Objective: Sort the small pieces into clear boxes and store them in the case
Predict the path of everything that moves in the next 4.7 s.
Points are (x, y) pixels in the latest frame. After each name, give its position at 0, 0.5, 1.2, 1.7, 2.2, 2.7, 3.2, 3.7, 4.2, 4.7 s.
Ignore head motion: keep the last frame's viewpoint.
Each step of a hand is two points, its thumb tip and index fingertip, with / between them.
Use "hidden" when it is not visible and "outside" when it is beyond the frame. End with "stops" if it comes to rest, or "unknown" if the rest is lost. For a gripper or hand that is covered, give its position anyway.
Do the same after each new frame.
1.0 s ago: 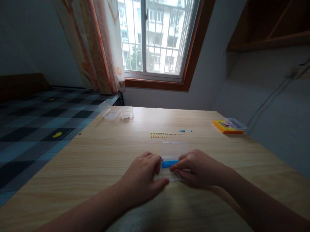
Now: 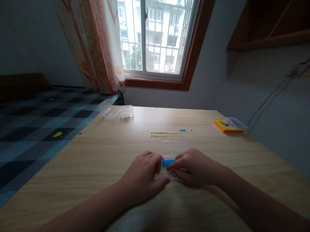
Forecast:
small blue piece: (185, 131) (185, 131) (185, 131) (185, 131) (185, 131) (185, 131) (185, 131) (185, 131) (185, 129) (204, 129)
left hand: (165, 180)/(158, 174) (165, 180)/(159, 175) (165, 180)/(159, 175) (166, 181)/(158, 175) (164, 179)/(158, 174) (162, 179)/(157, 174) (164, 169)/(158, 170) (163, 168)/(156, 171) (163, 169)/(157, 170) (162, 171)/(157, 171)
right hand: (176, 173)/(173, 178) (175, 173)/(172, 178) (172, 174)/(170, 178) (190, 165)/(187, 170) (192, 160)/(192, 165) (200, 130)/(197, 126) (192, 132)/(189, 127) (185, 130)/(184, 128) (185, 129)/(184, 129) (204, 132)/(201, 131)

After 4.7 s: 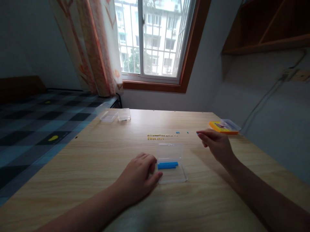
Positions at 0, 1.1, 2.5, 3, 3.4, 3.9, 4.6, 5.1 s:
small blue piece: (197, 133) (176, 175) (177, 168) (178, 167) (177, 167) (178, 167) hidden hidden
right hand: (199, 135)/(196, 134) (179, 178)/(174, 179) (184, 171)/(180, 175) (185, 170)/(184, 175) (185, 170)/(184, 175) (184, 169)/(183, 174) (183, 173)/(179, 178) (181, 173)/(179, 179)

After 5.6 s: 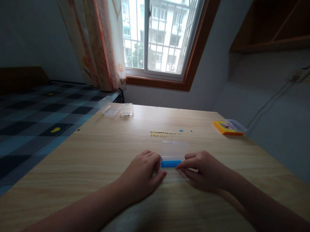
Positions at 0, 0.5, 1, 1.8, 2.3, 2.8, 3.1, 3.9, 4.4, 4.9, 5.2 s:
small blue piece: (183, 131) (183, 131) (183, 131) (183, 131) (183, 131) (182, 130) (188, 131) (180, 169) (180, 173) (183, 167) (183, 165)
right hand: (184, 172)/(177, 175) (181, 174)/(176, 178) (180, 172)/(177, 177) (198, 134)/(194, 133) (186, 131)/(184, 128) (183, 130)/(182, 130) (189, 132)/(188, 132) (183, 171)/(181, 175) (188, 175)/(181, 177) (192, 171)/(185, 175) (190, 168)/(183, 171)

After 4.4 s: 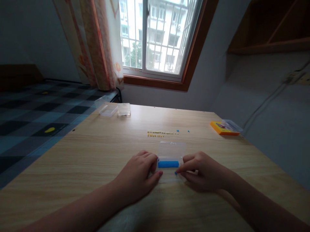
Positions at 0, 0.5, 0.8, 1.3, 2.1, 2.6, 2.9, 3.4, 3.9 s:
small blue piece: (176, 173) (179, 167) (179, 165) (179, 165) (178, 166) hidden hidden hidden hidden
right hand: (184, 175)/(177, 178) (188, 171)/(181, 175) (186, 168)/(180, 171) (185, 169)/(180, 173) (186, 171)/(183, 177) (191, 153)/(187, 156) (190, 139)/(186, 135) (181, 129)/(179, 128) (181, 129)/(180, 128)

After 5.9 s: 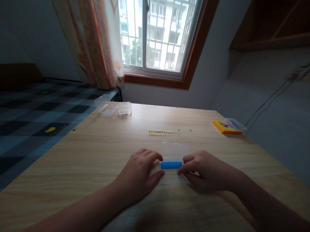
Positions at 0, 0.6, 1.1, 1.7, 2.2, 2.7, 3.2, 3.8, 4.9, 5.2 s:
small blue piece: (178, 173) (176, 169) (177, 171) (177, 173) (184, 171) (184, 167) (184, 167) (184, 168) (183, 166) (183, 165)
left hand: (160, 172)/(163, 164) (160, 172)/(164, 163) (160, 172)/(165, 162) (161, 175)/(166, 168) stops
right hand: (188, 176)/(181, 181) (183, 171)/(178, 175) (187, 175)/(184, 182) (186, 175)/(182, 182) (192, 175)/(194, 184) (191, 170)/(190, 177) (190, 171)/(193, 179) (190, 170)/(193, 177) stops

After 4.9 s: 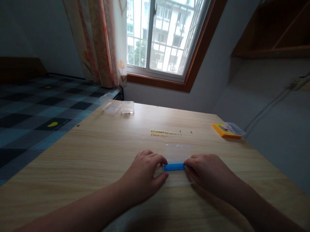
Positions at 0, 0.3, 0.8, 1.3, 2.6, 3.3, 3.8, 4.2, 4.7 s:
right hand: (189, 167)/(192, 175) (191, 168)/(193, 176) (200, 135)/(195, 133) (194, 134)/(192, 132) (182, 131)/(181, 132) (181, 131)/(181, 131) (186, 132)/(185, 133) (191, 134)/(189, 135) (196, 136)/(194, 138)

